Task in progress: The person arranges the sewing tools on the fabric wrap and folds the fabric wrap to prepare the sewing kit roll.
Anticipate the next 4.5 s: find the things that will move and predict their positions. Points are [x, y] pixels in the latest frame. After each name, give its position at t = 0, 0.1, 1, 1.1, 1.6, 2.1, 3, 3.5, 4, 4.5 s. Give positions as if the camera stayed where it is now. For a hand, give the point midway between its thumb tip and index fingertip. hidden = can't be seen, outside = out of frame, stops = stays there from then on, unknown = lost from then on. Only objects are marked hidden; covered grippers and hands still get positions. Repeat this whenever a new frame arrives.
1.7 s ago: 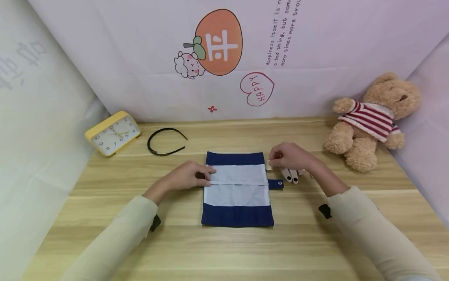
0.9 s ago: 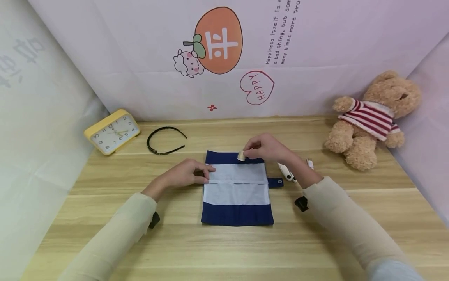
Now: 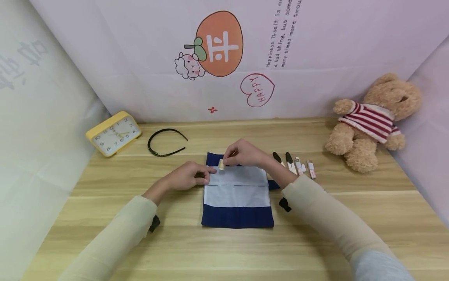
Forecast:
small gold thimble: [222, 165] [220, 166] [213, 174] [213, 174] [213, 176] [213, 178] [211, 185] stops
left hand: [212, 183] [212, 183] [212, 180] [212, 180] [212, 180] [212, 180] [213, 181] [219, 174] [227, 178] [226, 184]
right hand: [228, 163] [227, 165] [219, 173] [219, 173] [221, 175] [220, 176] [218, 179] [227, 170] [249, 160] [270, 154]

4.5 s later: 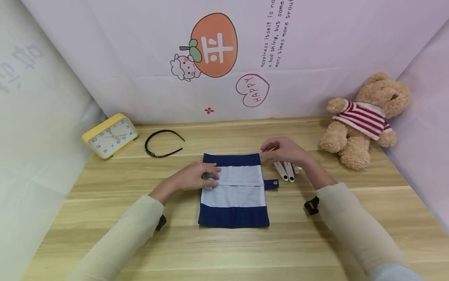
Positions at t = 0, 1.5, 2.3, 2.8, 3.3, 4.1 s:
white thread snips with black cap: [280, 169] [275, 166] [263, 158] [251, 156] [238, 160] [223, 164]
right hand: [266, 153] [271, 156] [262, 145] [252, 143] [240, 146] [229, 149]

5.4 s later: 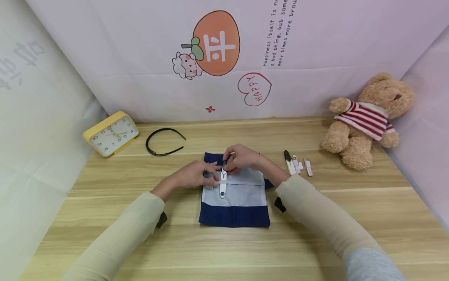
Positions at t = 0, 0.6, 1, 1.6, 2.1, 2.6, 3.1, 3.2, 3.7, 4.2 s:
left hand: [223, 184] [223, 185] [223, 185] [227, 179] [231, 177] [232, 181] stops
right hand: [228, 165] [228, 171] [229, 172] [232, 167] [246, 156] [267, 150] [281, 145] [284, 145] [285, 152] [285, 152]

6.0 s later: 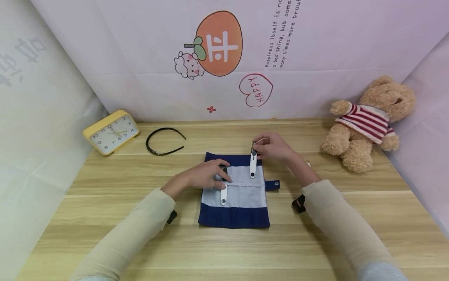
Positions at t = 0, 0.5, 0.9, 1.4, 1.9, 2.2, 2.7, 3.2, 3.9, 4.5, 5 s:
white thread snips with black cap: [253, 160] [246, 163] [239, 164] [237, 168] [237, 175] [237, 177] [236, 184] [235, 187] stops
right hand: [258, 144] [251, 146] [245, 148] [242, 153] [243, 160] [242, 162] [243, 168] [241, 172] [242, 172] [252, 163] [271, 155]

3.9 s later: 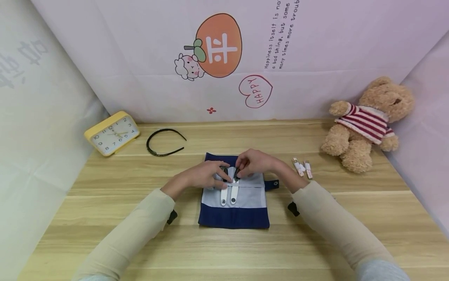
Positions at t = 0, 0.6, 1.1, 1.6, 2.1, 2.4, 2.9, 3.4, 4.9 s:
folded pink-and-white measuring tape: [298, 167] [298, 167] [298, 167] [298, 167] [298, 167] [298, 167] [293, 161] [280, 158] [249, 169]
left hand: [234, 185] [240, 178] [244, 180] [245, 184] [244, 187] stops
right hand: [242, 173] [252, 163] [271, 156] [286, 155] [297, 158] [297, 161] [294, 154] [284, 151] [254, 163]

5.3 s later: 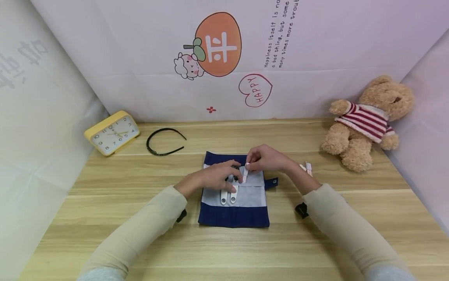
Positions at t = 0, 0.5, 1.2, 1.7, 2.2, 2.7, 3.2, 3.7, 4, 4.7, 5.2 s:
folded pink-and-white measuring tape: [246, 173] [244, 181] [244, 184] stops
small white needle threader: [302, 167] [302, 167] [302, 167] [302, 167] [302, 167] [302, 167] [302, 167] [302, 167] [299, 164] [272, 160] [256, 171]
left hand: [244, 188] [244, 188] [244, 188] [244, 186] [250, 179] [252, 183] [251, 186] stops
right hand: [251, 167] [250, 173] [248, 177] [249, 176] [265, 164] [287, 158] [300, 161] [301, 161] [297, 159] [276, 157] [262, 167]

